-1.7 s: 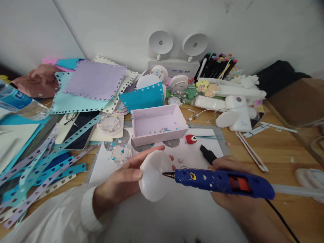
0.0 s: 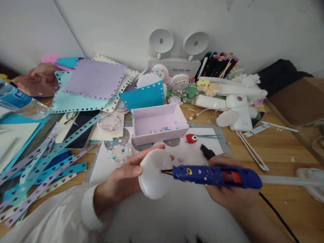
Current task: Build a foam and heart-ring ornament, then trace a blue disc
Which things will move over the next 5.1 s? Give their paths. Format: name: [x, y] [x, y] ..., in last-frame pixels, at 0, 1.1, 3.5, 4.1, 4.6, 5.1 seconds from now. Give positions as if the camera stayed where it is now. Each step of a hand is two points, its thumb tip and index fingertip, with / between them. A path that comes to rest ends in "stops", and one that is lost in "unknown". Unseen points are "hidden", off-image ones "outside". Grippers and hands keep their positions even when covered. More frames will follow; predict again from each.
blue hot glue gun: [217, 176] [213, 177] [276, 165] stops
large white foam disc: [155, 174] [155, 173] [145, 183] [143, 178] [154, 179] [159, 175]
small pink cylinder: [181, 160] [181, 160] [181, 160] [170, 158] [183, 159] [171, 174]
left hand: [140, 169]/[163, 147] [139, 167]/[163, 147] [126, 166]/[162, 158] [123, 162]/[159, 153] [140, 166]/[166, 153] [151, 176]/[164, 149]
right hand: [202, 168]/[211, 171] [198, 169]/[210, 171] [269, 186]/[289, 189] [175, 153]/[173, 155] [186, 162]/[186, 156] [176, 177]/[173, 176]

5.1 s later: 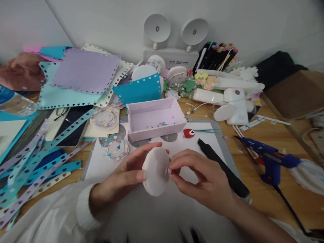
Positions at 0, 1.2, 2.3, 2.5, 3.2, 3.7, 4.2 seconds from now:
small pink cylinder: [169, 171] [163, 173] [158, 164] [163, 171] [164, 171] [166, 173] [166, 172]
left hand: [147, 174]/[160, 145] [149, 179]/[163, 147] [135, 159]/[156, 142] [144, 176]/[160, 144] [159, 212]/[156, 154] [160, 214]/[157, 158] [160, 213]/[157, 157]
right hand: [173, 173]/[170, 172] [167, 174]/[165, 172] [185, 168]/[174, 161] [172, 169]/[165, 169] [170, 170]/[165, 167] [171, 173]/[168, 171] [169, 175]/[167, 172]

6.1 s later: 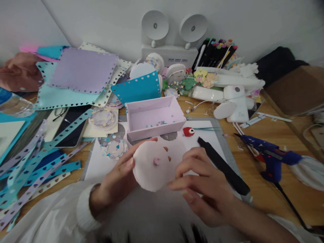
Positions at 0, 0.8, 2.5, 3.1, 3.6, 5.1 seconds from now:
blue hot glue gun: [270, 155] [270, 155] [276, 159] outside [243, 136] [200, 154]
large white foam disc: [151, 166] [158, 163] [170, 184] [170, 184] [162, 168] [157, 178]
small pink cylinder: [156, 162] [160, 160] [171, 181] [171, 181] [162, 163] [158, 174]
wire ring ornament with blue and white hearts: [115, 147] [115, 147] [120, 155] [122, 151] stops
left hand: [134, 156]/[155, 141] [144, 147]/[161, 154] [122, 163]/[127, 139] [156, 202]/[152, 171] [161, 186]/[156, 149] [151, 206]/[156, 150]
right hand: [183, 188]/[169, 188] [161, 186]/[165, 144] [255, 160]/[263, 163] [265, 157]/[295, 172] [208, 140]/[222, 147] [199, 155]/[201, 153]

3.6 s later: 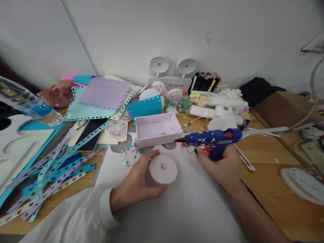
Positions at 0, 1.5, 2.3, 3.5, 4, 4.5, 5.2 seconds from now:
blue hot glue gun: [213, 138] [189, 152] [191, 153] [194, 154] stops
large white foam disc: [163, 169] [159, 174] stops
small pink cylinder: [164, 165] [160, 171] stops
left hand: [162, 186]/[159, 153] [154, 200]/[159, 151] stops
right hand: [199, 146]/[210, 151] [193, 159]/[195, 157] [194, 159]/[195, 156] [196, 158]/[198, 159] [196, 160]/[197, 159] unknown

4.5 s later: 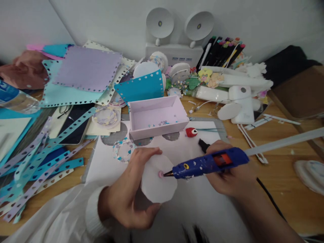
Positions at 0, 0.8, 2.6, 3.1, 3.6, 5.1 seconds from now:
blue hot glue gun: [209, 161] [210, 161] [269, 154] [277, 161] stops
large white foam disc: [159, 179] [159, 179] [156, 193] [138, 231] hidden [147, 175]
small pink cylinder: [160, 174] [160, 175] hidden [145, 214] hidden hidden
wire ring ornament with blue and white hearts: [124, 150] [124, 150] [124, 150] [124, 150] [120, 155] [170, 172]
left hand: [152, 206]/[160, 151] [152, 207]/[162, 152] [136, 186]/[166, 170] [108, 209]/[165, 196] unknown

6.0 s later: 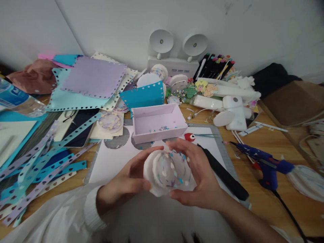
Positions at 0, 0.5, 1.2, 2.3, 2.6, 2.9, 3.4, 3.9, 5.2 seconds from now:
large white foam disc: [156, 173] [158, 170] [157, 172] [159, 179] [159, 180] [158, 183] [161, 164] [162, 175] [160, 182]
wire ring ornament with blue and white hearts: [170, 169] [154, 174] [157, 196] [159, 201] [159, 202] [158, 203] [166, 175] [157, 176] [160, 184]
left hand: [151, 188]/[163, 149] [145, 173]/[159, 147] [154, 184]/[160, 169] [156, 191]/[164, 175] [158, 192]/[165, 175] [158, 196]/[165, 177] [153, 174]/[158, 148] [161, 190]/[162, 159] [166, 206]/[167, 167]
right hand: [170, 193]/[179, 142] [179, 161]/[177, 143] [169, 184]/[167, 166] [168, 192]/[163, 177] [168, 193]/[163, 178] [167, 194]/[163, 180] [166, 169]/[165, 159] [161, 174]/[159, 162] [164, 173]/[169, 179]

